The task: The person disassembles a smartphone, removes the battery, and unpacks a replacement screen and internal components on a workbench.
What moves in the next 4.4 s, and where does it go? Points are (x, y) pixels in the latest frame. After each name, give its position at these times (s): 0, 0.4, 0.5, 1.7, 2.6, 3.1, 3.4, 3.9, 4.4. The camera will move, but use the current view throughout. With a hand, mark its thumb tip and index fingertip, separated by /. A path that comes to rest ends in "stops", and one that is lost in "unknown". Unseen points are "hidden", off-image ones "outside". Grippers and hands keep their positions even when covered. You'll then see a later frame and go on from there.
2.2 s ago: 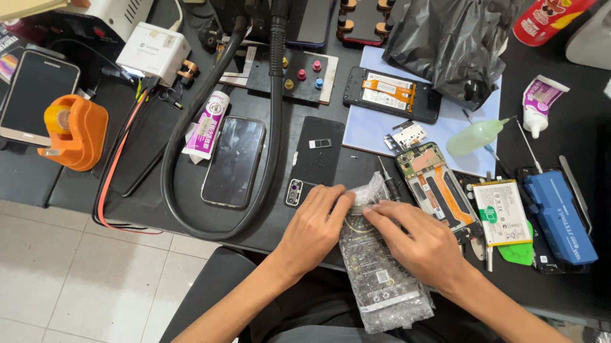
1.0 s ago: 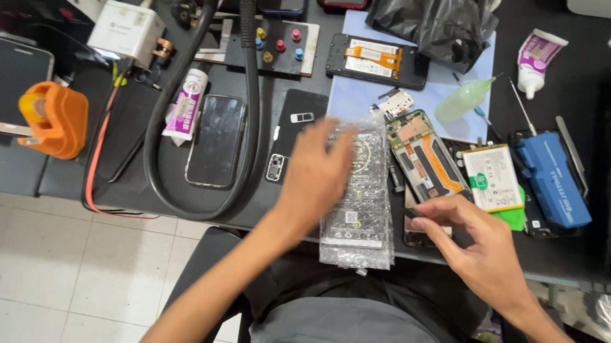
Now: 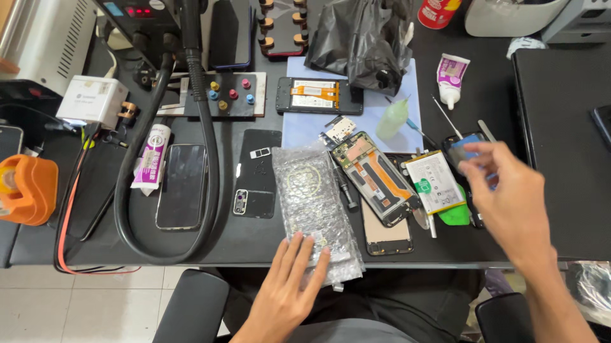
clear bubble wrap: (315, 214) (300, 169) (287, 151) (313, 202) (314, 204) (312, 235) (314, 237) (300, 183) (317, 200)
black printed screen pouch: (315, 214) (300, 169) (287, 151) (314, 206) (314, 207) (312, 235) (314, 237) (300, 192) (318, 205)
razor blade: (460, 154) (476, 117) (475, 119) (458, 121) (469, 107) (478, 127) (460, 160) hidden hidden
left hand: (306, 275)/(325, 246) (276, 203)/(269, 181) (265, 179)/(254, 160) (285, 156)/(283, 136) (304, 167)/(268, 115) (365, 283)/(380, 250) (349, 258)/(365, 228) (297, 195)/(284, 172) (292, 183)/(286, 145)
right hand: (464, 164)/(468, 146) (493, 118)/(491, 108) (492, 116)/(491, 106) (463, 125)/(471, 122) (470, 114)/(486, 115) (479, 140)/(485, 132) (462, 172)/(465, 164) (421, 229)/(416, 230) (357, 234)/(355, 238)

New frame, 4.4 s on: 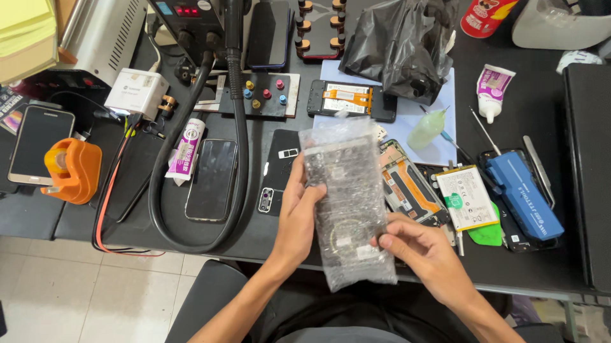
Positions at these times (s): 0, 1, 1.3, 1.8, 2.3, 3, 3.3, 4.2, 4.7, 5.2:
clear bubble wrap: (347, 203) (343, 214) (341, 210) (345, 199) (342, 201) (338, 204) (336, 204) (358, 230) stops
black printed screen pouch: (347, 208) (343, 214) (341, 210) (345, 201) (342, 201) (338, 204) (336, 204) (358, 230) stops
razor blade: hidden (377, 276) (370, 274) (354, 252) (363, 246) (363, 243) (361, 247) (354, 201) stops
left hand: (325, 184)/(321, 147) (361, 202)/(325, 143) (357, 197)/(315, 145) (335, 186)/(318, 148) (328, 195)/(333, 181) (333, 206)/(335, 197) (350, 225)/(335, 203) (361, 226)/(336, 215) stops
right hand: (385, 241)/(382, 245) (377, 283)/(372, 287) (372, 282)/(372, 279) (361, 264)/(365, 250) (369, 257)/(373, 244) (372, 253)/(374, 242) (369, 257)/(371, 246) (368, 209)/(365, 196) (366, 215)/(357, 197) (369, 219)/(361, 203)

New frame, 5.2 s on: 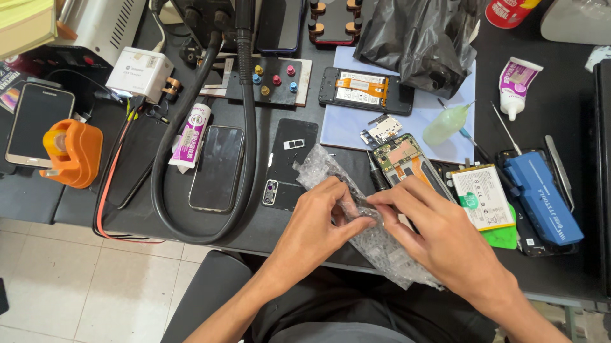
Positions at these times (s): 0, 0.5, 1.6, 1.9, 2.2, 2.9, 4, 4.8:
clear bubble wrap: (368, 229) (369, 226) (372, 227) (374, 227) (376, 228) (380, 222) (393, 222) (419, 235)
black printed screen pouch: (368, 229) (369, 226) (372, 228) (374, 228) (375, 229) (379, 223) (387, 223) (375, 235)
left hand: (370, 224)/(346, 214) (369, 221)/(347, 214) (374, 225)/(352, 215) (375, 225)/(354, 215) (376, 226)/(355, 217) (375, 234)/(342, 224) (349, 213)/(303, 223) (372, 239)/(376, 220)
right hand: (383, 218)/(374, 201) (376, 218)/(369, 199) (382, 218)/(376, 201) (384, 218)/(380, 201) (377, 215)/(374, 200) (413, 197)/(403, 193) (412, 214)/(402, 197) (426, 236)/(406, 207)

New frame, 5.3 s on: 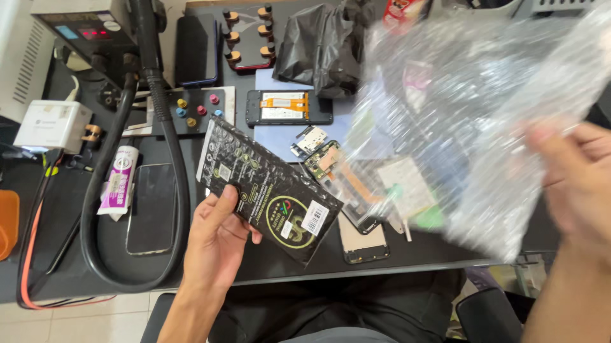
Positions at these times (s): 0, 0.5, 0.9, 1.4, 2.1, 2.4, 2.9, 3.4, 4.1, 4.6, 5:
clear bubble wrap: (468, 129) (499, 104) (494, 112) stops
black printed screen pouch: (267, 193) (312, 207) (324, 210) (323, 211) (342, 214) (350, 222) (340, 225) (332, 225) (335, 224) stops
razor blade: hidden hidden hidden (523, 135) (523, 135) (523, 135) (512, 136) (517, 133) (369, 233) (361, 231) (398, 245)
left hand: (229, 188)/(245, 196) (275, 201)/(289, 204) (292, 204)/(306, 208) (291, 210)/(315, 212) (333, 259)/(313, 230) (348, 262)/(370, 209) (349, 259)/(348, 213) (346, 264)/(340, 223) (354, 259)/(349, 220) (358, 258)/(352, 223) (351, 257)/(334, 223)
right hand: (536, 134)/(523, 133) (588, 123)/(589, 111) (505, 139)/(539, 116) (328, 270)/(340, 172) (352, 262)/(349, 176) (364, 273)/(344, 180) (523, 147)/(538, 138) (523, 144)/(537, 143) (397, 257)/(397, 229) (381, 259)/(384, 231) (441, 285)/(420, 264)

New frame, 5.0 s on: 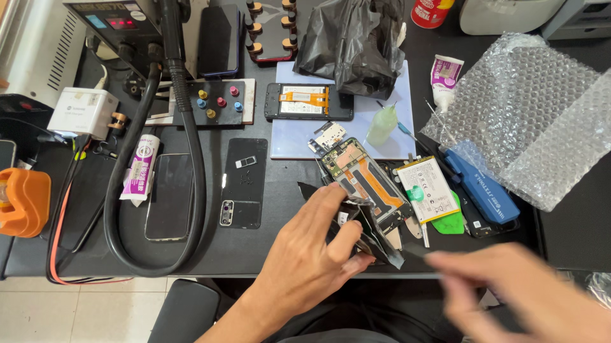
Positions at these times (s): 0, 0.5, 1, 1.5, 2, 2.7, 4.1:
black printed screen pouch: (355, 227) (361, 220) (351, 216) (324, 214) (280, 188) (232, 116) (258, 133)
razor blade: (416, 251) (561, 135) (572, 147) stops
green-backed replacement screen: hidden hidden hidden (386, 225) (399, 177) (490, 135) outside
opened smartphone with orange flex cable: (367, 183) (367, 183) (367, 183) (367, 183) (367, 183) (367, 183) (372, 199)
left hand: (367, 259)/(352, 225) (367, 252)/(354, 187) (357, 244)/(344, 184) (357, 241)/(369, 198) (317, 213)/(316, 148) (266, 143)/(298, 84) (330, 207)/(371, 177)
right hand: (460, 295)/(438, 270) (575, 137)/(578, 134) (440, 218)/(438, 216) (379, 242)/(376, 215) (446, 172)/(439, 166) (563, 129)/(554, 114) outside

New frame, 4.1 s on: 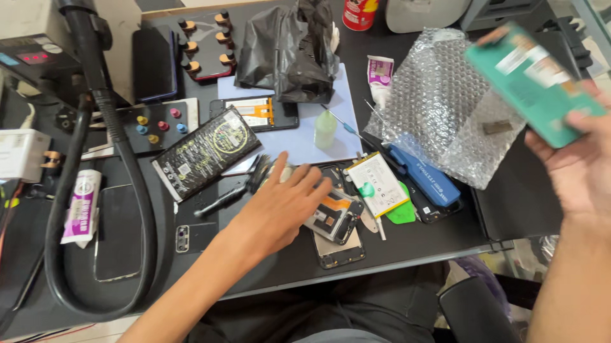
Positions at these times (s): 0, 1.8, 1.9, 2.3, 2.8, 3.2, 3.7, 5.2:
green-backed replacement screen: (535, 84) (423, 113) (423, 113) (423, 113) (423, 113) (423, 113) (423, 113) hidden
opened smartphone with orange flex cable: (320, 205) (109, 191) (85, 193) outside outside (148, 270) (264, 246) (235, 251)
white phone battery: (377, 185) (377, 185) (377, 185) (377, 185) (377, 185) (377, 185) (377, 185) (363, 191)
black precision screwdriver: (221, 201) (221, 201) (221, 201) (221, 201) (217, 135) (215, 96) (224, 93) (224, 93)
left hand: (291, 216)/(324, 182) (186, 223)/(178, 139) (176, 224)/(168, 138) (147, 262)/(132, 158) (82, 339)/(46, 209) (201, 290)/(191, 222) (263, 267)/(276, 220) (260, 284)/(260, 259)

